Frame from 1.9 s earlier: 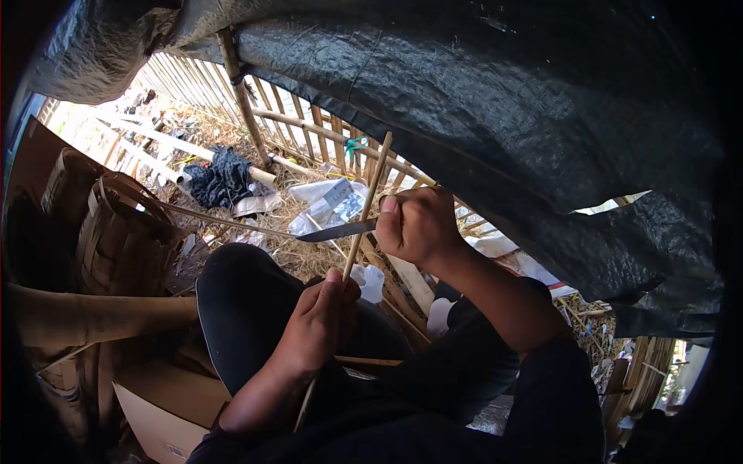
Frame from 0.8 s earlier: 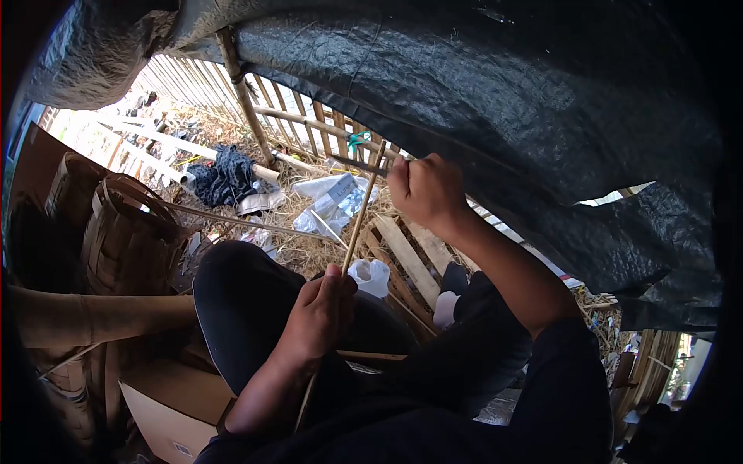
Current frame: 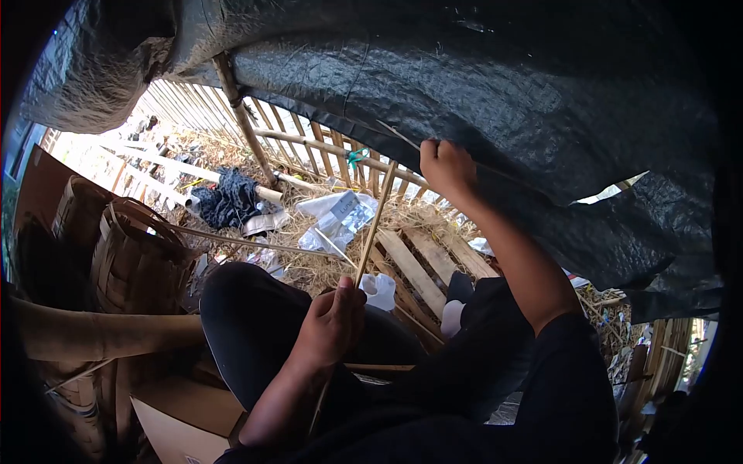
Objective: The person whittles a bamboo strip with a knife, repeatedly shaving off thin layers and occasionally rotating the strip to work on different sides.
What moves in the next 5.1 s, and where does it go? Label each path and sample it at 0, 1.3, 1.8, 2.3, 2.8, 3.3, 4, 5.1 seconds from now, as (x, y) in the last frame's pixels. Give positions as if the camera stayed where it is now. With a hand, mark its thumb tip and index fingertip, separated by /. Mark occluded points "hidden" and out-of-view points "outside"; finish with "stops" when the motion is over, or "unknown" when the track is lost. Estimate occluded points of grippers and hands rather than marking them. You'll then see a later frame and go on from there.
thin bamboo strip: (358, 282) (351, 285) (369, 290) (330, 274) (331, 272) (349, 269) (339, 267) (357, 275)
knife with pink handle: (418, 148) (377, 206) (415, 151) (356, 250) (344, 259) (361, 248) (353, 240) (381, 175)
left hand: (344, 271)/(354, 312) (342, 272)/(348, 306) (356, 280)/(361, 318) (325, 271)/(337, 305) (325, 269)/(337, 301) (337, 260)/(351, 295) (327, 254)/(345, 287) (344, 268)/(362, 302)
right hand: (430, 138)/(436, 163) (387, 194)/(405, 214) (426, 138)/(430, 163) (362, 232)/(379, 250) (352, 241)/(367, 250) (369, 236)/(379, 247) (361, 225)/(371, 235) (387, 172)/(403, 193)

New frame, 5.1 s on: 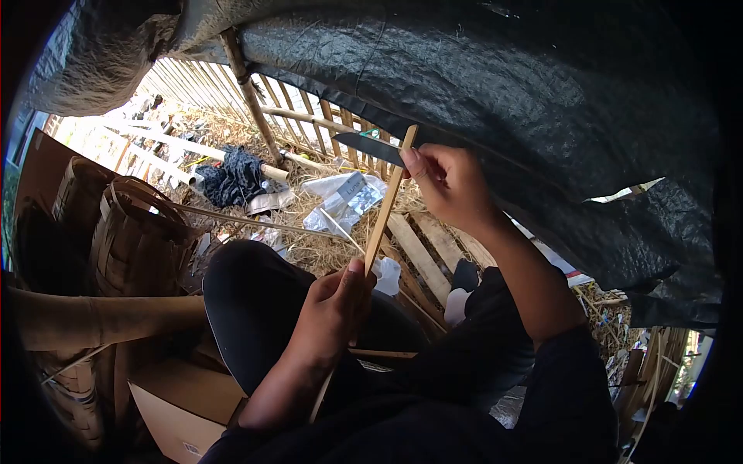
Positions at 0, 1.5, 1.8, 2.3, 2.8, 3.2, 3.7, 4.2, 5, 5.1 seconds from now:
thin bamboo strip: (368, 262) (350, 263) (352, 264) (351, 264) (351, 261) (346, 262) (345, 262) (351, 263) (346, 266) (338, 261)
knife with pink handle: (398, 157) (387, 170) (387, 167) (379, 174) (369, 188) (348, 230) (353, 214) (374, 172) (372, 195) (363, 214)
left hand: (355, 254)/(372, 291) (336, 257)/(352, 298) (339, 257)/(354, 298) (337, 258)/(352, 297) (335, 259)/(353, 295) (330, 257)/(349, 295) (329, 257)/(348, 296) (338, 256)/(354, 293) (333, 259)/(354, 291) (324, 255)/(347, 290)
right hand: (405, 153)/(420, 177) (389, 169)/(421, 202) (386, 174)/(408, 200) (383, 176)/(410, 203) (375, 192)/(405, 219) (355, 233)/(385, 249) (359, 221)/(392, 239) (376, 183)/(406, 215) (374, 201)/(400, 234) (369, 214)/(398, 244)

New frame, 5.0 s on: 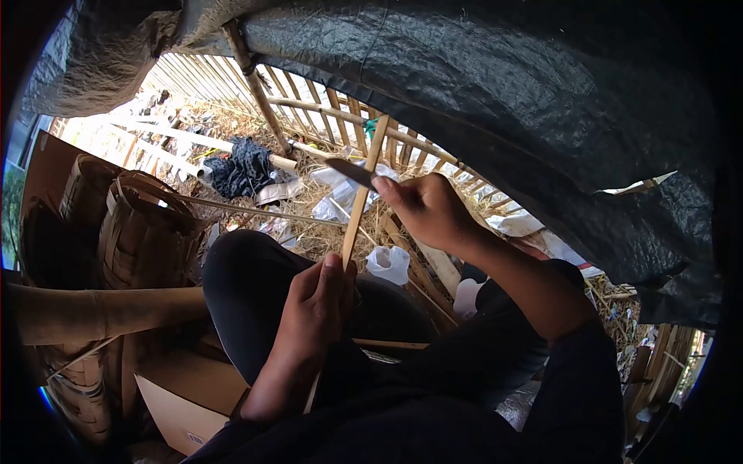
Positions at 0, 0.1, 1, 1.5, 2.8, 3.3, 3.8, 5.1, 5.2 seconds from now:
thin bamboo strip: (346, 255) (338, 250) (341, 255) (361, 257) (389, 249) (405, 245) (403, 243) (382, 246) (388, 242)
knife with pink handle: (374, 182) (365, 201) (373, 183) (390, 174) (409, 188) (473, 108) (451, 110) (420, 142) (434, 125)
left hand: (333, 248)/(354, 281) (323, 244)/(347, 279) (327, 247)/(350, 281) (347, 239)/(370, 270) (381, 239)/(400, 274) (381, 260)/(405, 290) (376, 267)/(392, 304) (363, 256)/(371, 295) (368, 257)/(374, 296)
right hand: (376, 188)/(404, 223) (370, 201)/(401, 233) (382, 176)/(413, 209) (392, 173)/(424, 210) (397, 197)/(415, 210) (475, 108)/(467, 133) (454, 111)/(470, 145) (421, 144)/(441, 171) (432, 129)/(449, 161)

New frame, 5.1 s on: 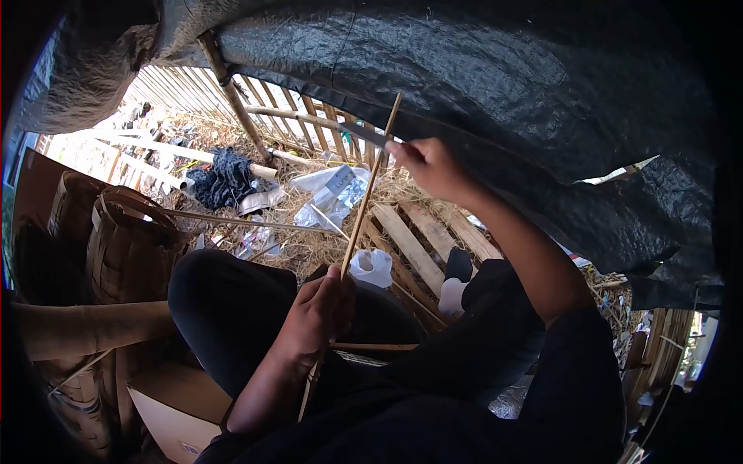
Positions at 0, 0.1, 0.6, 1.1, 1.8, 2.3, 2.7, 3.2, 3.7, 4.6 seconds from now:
thin bamboo strip: (351, 249) (355, 246) (352, 247) (347, 252) (341, 242) (340, 245) (336, 247) (334, 243) (331, 239) (337, 242)
knife with pink handle: (387, 144) (400, 126) (392, 131) (371, 160) (358, 192) (362, 183) (339, 232) (339, 226) (332, 251) (358, 182)
left hand: (332, 261)/(342, 299) (336, 261)/(345, 300) (334, 262)/(342, 300) (330, 264)/(343, 298) (322, 262)/(335, 297) (322, 263)/(336, 300) (320, 262)/(337, 294) stops
right hand: (387, 146)/(411, 171) (398, 130)/(418, 161) (393, 131)/(413, 162) (374, 165)/(400, 189) (364, 197)/(388, 218) (363, 193)/(388, 212) (349, 230)/(377, 244) (348, 222)/(373, 241) (342, 246)/(368, 258) (358, 200)/(383, 222)

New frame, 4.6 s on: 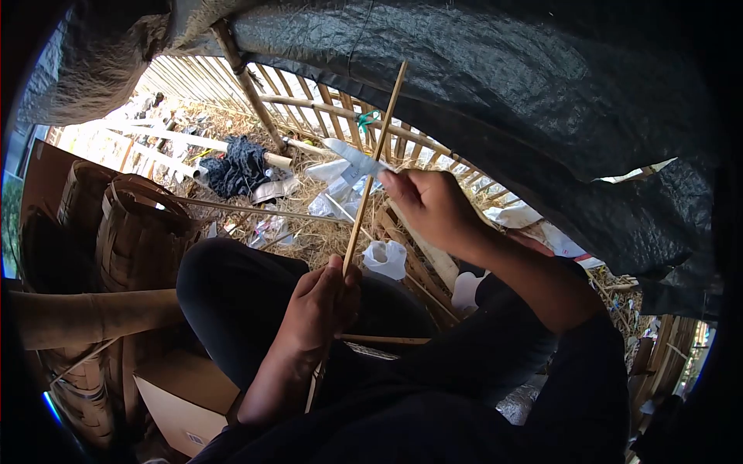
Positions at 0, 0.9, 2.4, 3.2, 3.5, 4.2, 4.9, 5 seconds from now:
thin bamboo strip: (355, 231) (353, 234) (389, 228) (375, 252) (369, 260) (372, 302) (363, 274) (363, 273)
knife with pink handle: (378, 171) (370, 188) (415, 140) (419, 145) (421, 145) (429, 157) (381, 239) (380, 239)
left hand: (333, 254)/(353, 284) (333, 256)/(354, 278) (382, 276)/(387, 284) (366, 250)/(383, 277) (365, 246)/(369, 280) (364, 297)/(367, 318) (356, 261)/(373, 283) (356, 259)/(374, 284)
right hand: (378, 189)/(403, 212) (376, 198)/(397, 220) (398, 156)/(409, 173) (426, 162)/(426, 164) (429, 157)/(434, 157) (443, 156)/(454, 177) (390, 219)/(412, 238) (391, 220)/(412, 239)

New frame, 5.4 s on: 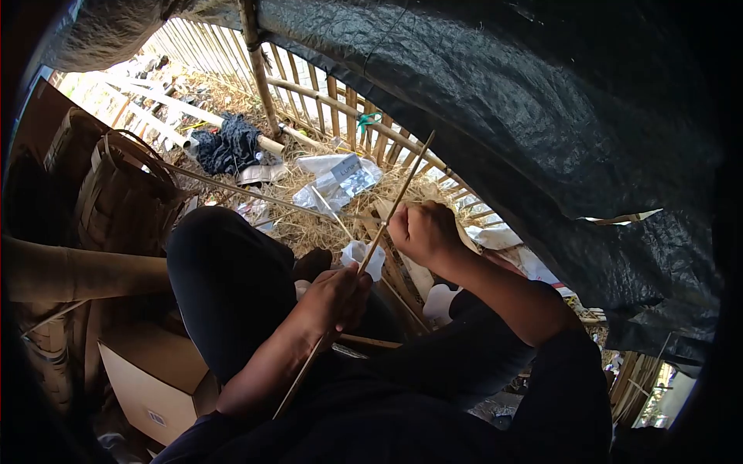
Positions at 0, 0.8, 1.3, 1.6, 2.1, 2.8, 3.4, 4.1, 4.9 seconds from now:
thin bamboo strip: (360, 270) (349, 270) (350, 272) (352, 271) (352, 269) (350, 270) (349, 267) (376, 267) (352, 269)
knife with pink handle: (387, 222) (373, 238) (395, 207) (393, 205) (383, 219) (374, 233) (368, 233) (442, 145) (420, 170)
left hand: (357, 260)/(367, 286) (339, 263)/(349, 285) (343, 264)/(353, 290) (344, 266)/(355, 290) (345, 261)/(352, 286) (341, 264)/(353, 290) (337, 263)/(350, 292) (368, 279)/(359, 312) (310, 270)/(356, 297)
right hand: (395, 205)/(411, 228) (384, 224)/(403, 245) (400, 199)/(413, 217) (401, 192)/(415, 209) (390, 210)/(405, 227) (387, 211)/(406, 233) (379, 217)/(397, 234) (448, 137)/(458, 162) (420, 173)/(424, 177)

